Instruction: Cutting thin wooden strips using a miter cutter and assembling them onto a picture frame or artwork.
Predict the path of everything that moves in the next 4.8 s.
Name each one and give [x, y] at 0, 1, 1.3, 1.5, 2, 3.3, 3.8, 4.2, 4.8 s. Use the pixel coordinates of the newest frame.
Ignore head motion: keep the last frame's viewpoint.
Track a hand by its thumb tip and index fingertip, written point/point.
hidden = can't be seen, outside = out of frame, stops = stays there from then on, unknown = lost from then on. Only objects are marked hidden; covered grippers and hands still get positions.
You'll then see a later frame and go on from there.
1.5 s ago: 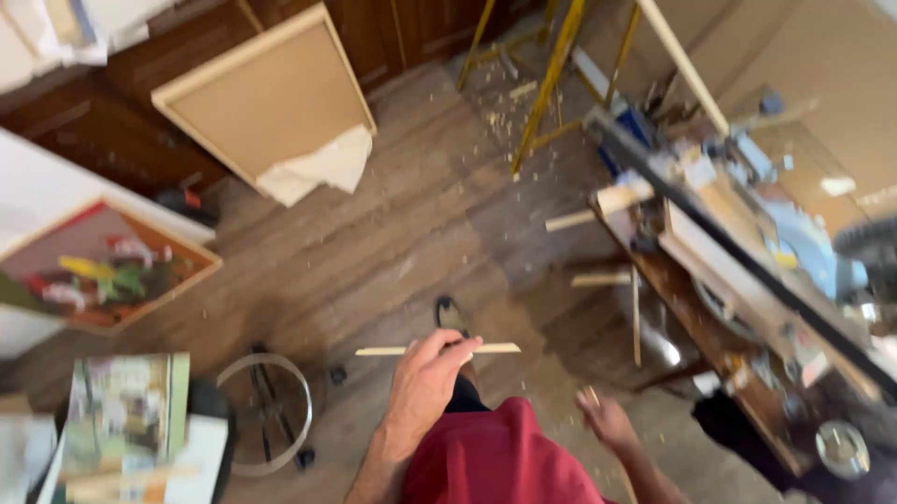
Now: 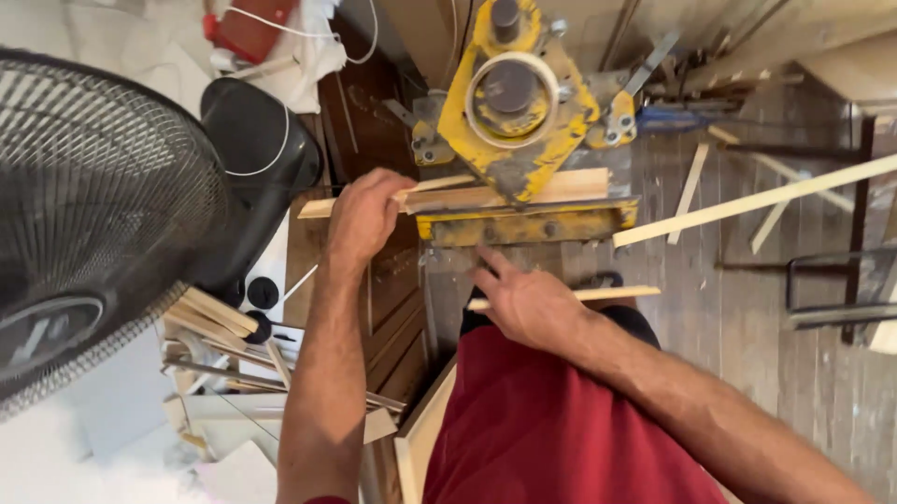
short mitered wooden strip: [435, 185] [445, 192] stops
short mitered wooden strip: [575, 295] [523, 273] [522, 277] [520, 281] [517, 284] [513, 281] [512, 277] stops
left hand: [397, 201]/[413, 186] [405, 193]/[438, 188] [412, 193]/[443, 189] stops
right hand: [485, 310]/[479, 277] [440, 259]/[450, 208] [440, 255]/[452, 209] [437, 255]/[451, 212] [435, 252]/[451, 211] [435, 255]/[451, 213] [443, 242]/[449, 212] stops

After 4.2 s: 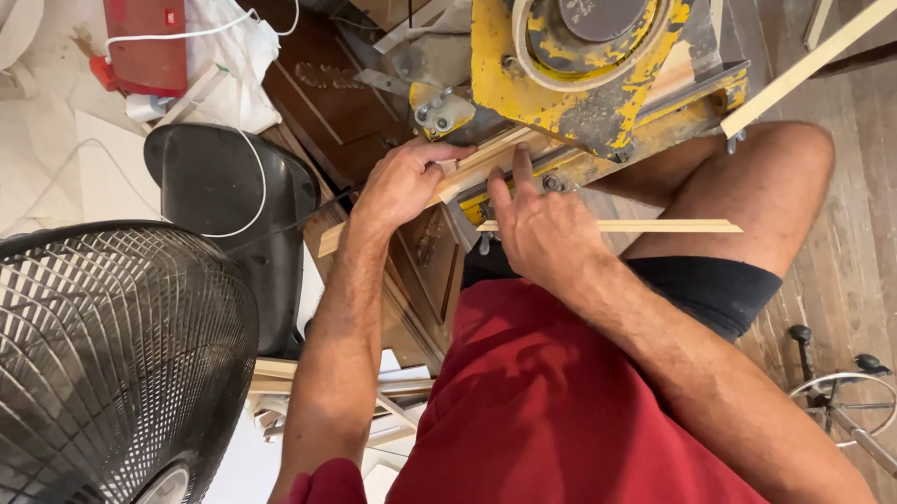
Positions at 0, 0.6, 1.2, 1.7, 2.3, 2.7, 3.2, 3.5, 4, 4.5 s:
short mitered wooden strip: [493, 146] [489, 146] [484, 148] [562, 225] outside outside outside outside outside outside
short mitered wooden strip: [611, 225] [609, 224] [616, 218] [659, 246] outside outside outside outside outside outside
left hand: [440, 167]/[477, 149] [444, 164]/[474, 150] [428, 168]/[457, 151] [520, 262]/[535, 229] outside outside outside outside outside [893, 482]/outside
right hand: [515, 212]/[503, 177] [515, 215]/[498, 175] [519, 218]/[496, 172] [634, 270]/[626, 219] outside outside outside outside outside outside

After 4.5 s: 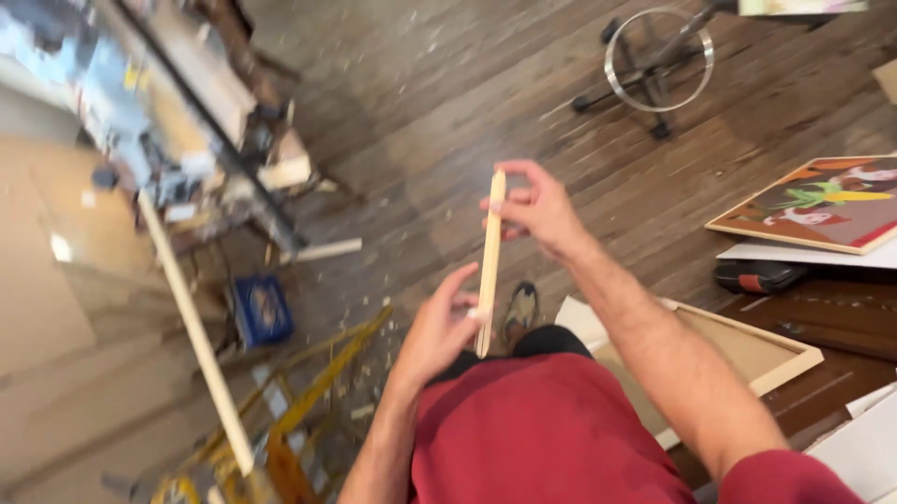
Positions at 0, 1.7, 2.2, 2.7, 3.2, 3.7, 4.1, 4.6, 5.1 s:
short mitered wooden strip: [489, 262] outside outside outside outside outside outside outside outside
short mitered wooden strip: [492, 262] outside outside outside outside outside outside outside outside
square painting with purple and yellow figures: [802, 6] outside outside outside outside outside outside outside outside
left hand: [479, 322]/[480, 268] outside outside outside outside outside outside outside outside
right hand: [492, 204]/[501, 162] [755, 51]/[750, 64] unknown

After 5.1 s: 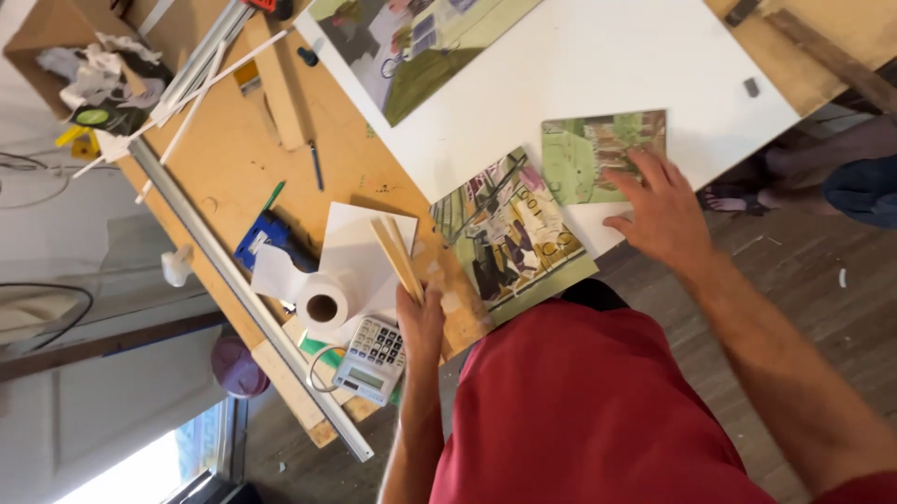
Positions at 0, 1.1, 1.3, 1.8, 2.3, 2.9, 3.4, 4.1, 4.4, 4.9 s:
short mitered wooden strip: [397, 266] [422, 293] [427, 295] [431, 302] [463, 287] [500, 259] [456, 282] [458, 271] [463, 268] [466, 260]
short mitered wooden strip: [406, 262] [433, 289] [437, 291] [436, 301] [465, 284] [520, 256] [595, 191] [568, 184] stops
small green painting: [604, 157] [642, 102] [643, 97] [687, 74] stops
small gray block: [751, 87] [782, 74] stops
left hand: [434, 284]/[426, 284] [455, 320]/[451, 316] [460, 319]/[457, 314] [465, 318]/[455, 306] [490, 293]/[479, 292] [500, 281]/[506, 283] [457, 283]/[463, 269] [462, 274]/[454, 268] [464, 275]/[455, 267] [469, 269]/[453, 255]
right hand: [606, 221]/[606, 174] [770, 84]/[786, 56] [633, 153]/[651, 108] [630, 181]/[628, 160] [574, 215]/[577, 196] [519, 241]/[516, 244] [583, 179]/[586, 165] [567, 176]/[574, 167] stops

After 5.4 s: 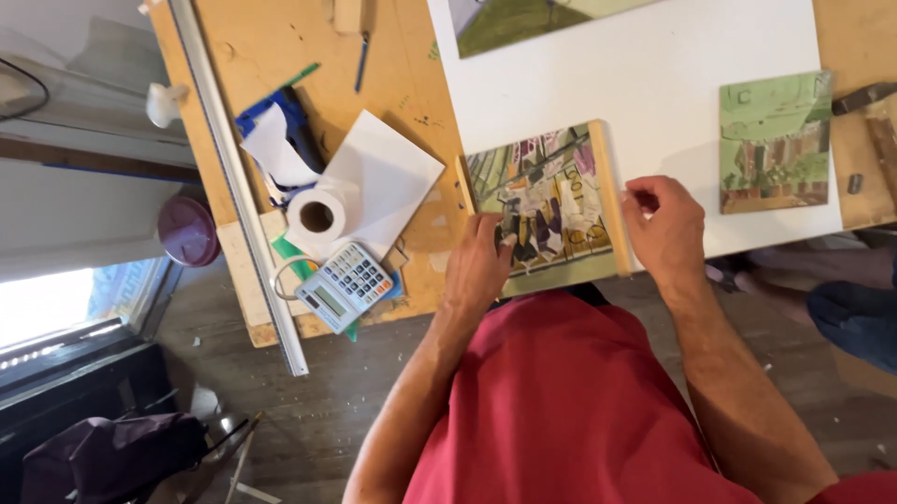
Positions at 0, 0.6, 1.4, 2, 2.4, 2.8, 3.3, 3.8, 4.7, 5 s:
square painting with purple and yellow figures: [541, 210] [550, 207] [583, 313] outside outside outside outside outside outside outside
left hand: [510, 242]/[500, 218] [522, 173]/[531, 146] [559, 273]/[578, 234] outside outside outside outside outside outside outside
right hand: [623, 204]/[630, 194] [559, 295]/[547, 297] [565, 301]/[562, 288] unknown

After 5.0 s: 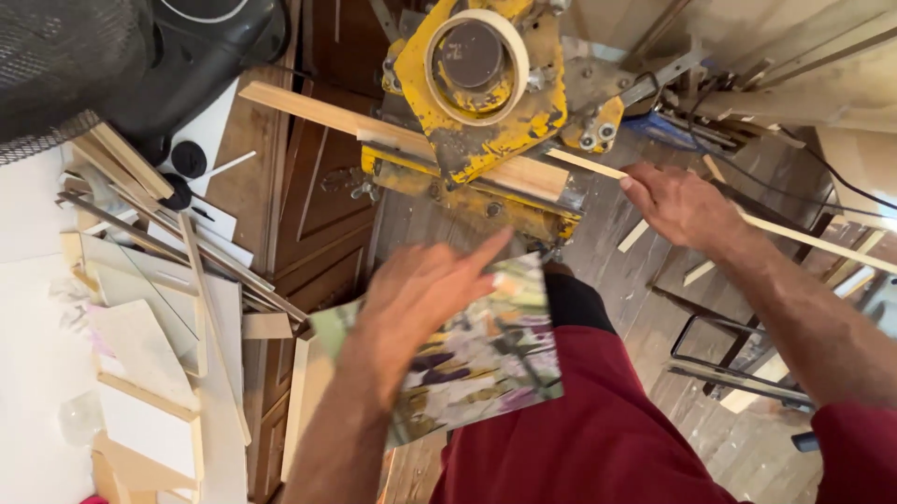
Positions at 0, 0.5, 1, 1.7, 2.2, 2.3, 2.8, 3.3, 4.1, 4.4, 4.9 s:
long wooden strip: [743, 218] [762, 168] [799, 108] [754, 218] [711, 187] [713, 191] [704, 187] [699, 182] [695, 184] [693, 172] [679, 166]
square painting with purple and yellow figures: [448, 350] [499, 326] [510, 326] [525, 287] [535, 285] [535, 284] [535, 277] [544, 292] [539, 294] [543, 290] [483, 303]
left hand: [498, 288]/[507, 234] [537, 269]/[556, 217] [557, 262]/[579, 199] [570, 226]/[551, 152] [570, 221]/[553, 149] [570, 220]/[554, 148] [565, 204]/[546, 145] [573, 221]/[546, 148] [582, 225]/[545, 150] [582, 221]/[548, 147] [436, 257]/[435, 201]
right hand: [625, 176]/[620, 175] [699, 200]/[687, 209] [763, 188]/[783, 191] [609, 171]/[626, 185] [582, 163]/[597, 193] [579, 162]/[600, 195] [574, 166]/[604, 193] [563, 157]/[602, 196] [563, 157]/[606, 199] [569, 154]/[607, 190] [650, 159]/[682, 203]

